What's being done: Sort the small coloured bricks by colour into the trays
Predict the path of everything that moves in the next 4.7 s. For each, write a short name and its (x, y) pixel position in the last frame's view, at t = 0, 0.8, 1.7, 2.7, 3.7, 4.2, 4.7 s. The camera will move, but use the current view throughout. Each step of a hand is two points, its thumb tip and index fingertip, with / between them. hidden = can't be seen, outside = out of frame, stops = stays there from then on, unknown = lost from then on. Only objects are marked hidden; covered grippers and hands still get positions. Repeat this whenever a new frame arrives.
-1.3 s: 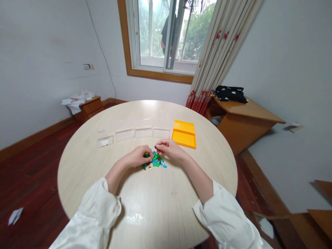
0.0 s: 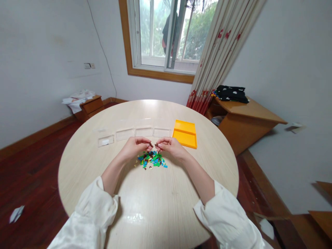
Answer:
left hand: (152, 146)/(151, 143) (152, 144)/(150, 141) (153, 140)/(151, 139) (154, 140)/(152, 141) stops

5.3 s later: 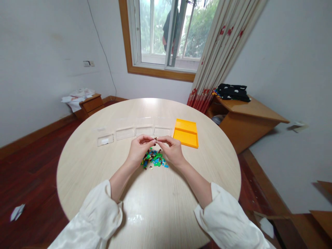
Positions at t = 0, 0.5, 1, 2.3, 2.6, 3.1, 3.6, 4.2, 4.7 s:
small brown brick: (156, 139) (155, 140) (155, 140) (155, 141) (155, 141) (161, 137) (162, 135) (162, 137) hidden
left hand: (158, 141)/(153, 141) (159, 143)/(153, 141) (159, 144)/(152, 142) (157, 143)/(153, 142) (157, 143)/(154, 140) (153, 139)/(151, 139) (150, 138)/(146, 138) (149, 140)/(148, 137) (146, 139)/(146, 135)
right hand: (156, 142)/(155, 141) (156, 143)/(155, 142) (157, 143)/(155, 143) (154, 143)/(154, 140) (154, 143)/(155, 140) (160, 137)/(161, 136) (162, 137)/(162, 135) (165, 139)/(164, 134) (167, 137)/(166, 137)

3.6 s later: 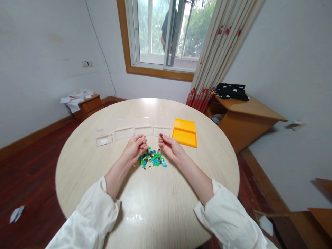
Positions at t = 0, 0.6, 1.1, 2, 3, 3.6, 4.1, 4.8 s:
left hand: (149, 138)/(145, 138) (147, 140)/(146, 137) (145, 139)/(145, 134) (130, 134)/(139, 133) (133, 136)/(144, 136) (138, 136)/(145, 134) (143, 140)/(144, 133) (146, 141)/(144, 139)
right hand: (161, 137)/(160, 135) (164, 139)/(163, 134) (165, 137)/(164, 136) (149, 139)/(147, 138) (147, 127)/(143, 126) (144, 128)/(138, 125) (160, 137)/(153, 136) (152, 142)/(148, 139)

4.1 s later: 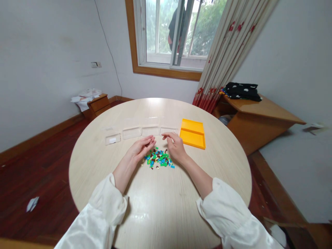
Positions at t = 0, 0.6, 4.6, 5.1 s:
long brown brick: hidden hidden (163, 141) (172, 137)
left hand: (151, 140)/(151, 133) (153, 141)/(152, 139) (151, 143)/(158, 139) (158, 144)/(157, 138)
right hand: (168, 137)/(160, 137) (160, 142)/(155, 139) (164, 140)/(162, 141) (173, 134)/(171, 137)

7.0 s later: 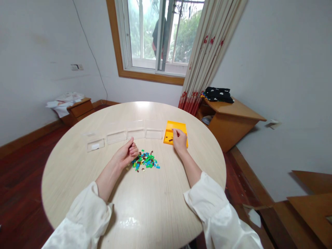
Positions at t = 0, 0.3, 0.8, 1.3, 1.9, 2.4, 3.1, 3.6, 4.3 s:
right hand: (174, 129)/(170, 132) (159, 137)/(157, 139) (142, 152)/(140, 152) (146, 148)/(143, 148) (157, 138)/(154, 137) (160, 135)/(157, 133) (153, 141)/(151, 137) (153, 142)/(150, 139) (143, 146)/(138, 144)

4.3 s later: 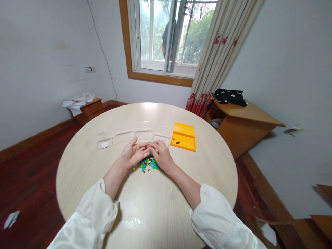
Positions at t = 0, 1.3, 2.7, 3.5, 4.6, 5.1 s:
left hand: (138, 138)/(152, 141) (149, 148)/(151, 141) (144, 142)/(144, 147) (139, 139)/(137, 147) (143, 156)/(147, 153) (148, 157)/(151, 156)
right hand: (150, 147)/(145, 144) (151, 149)/(147, 149) (180, 135)/(176, 135) (179, 134)/(178, 136) (179, 135)/(177, 134) (175, 136)/(173, 135)

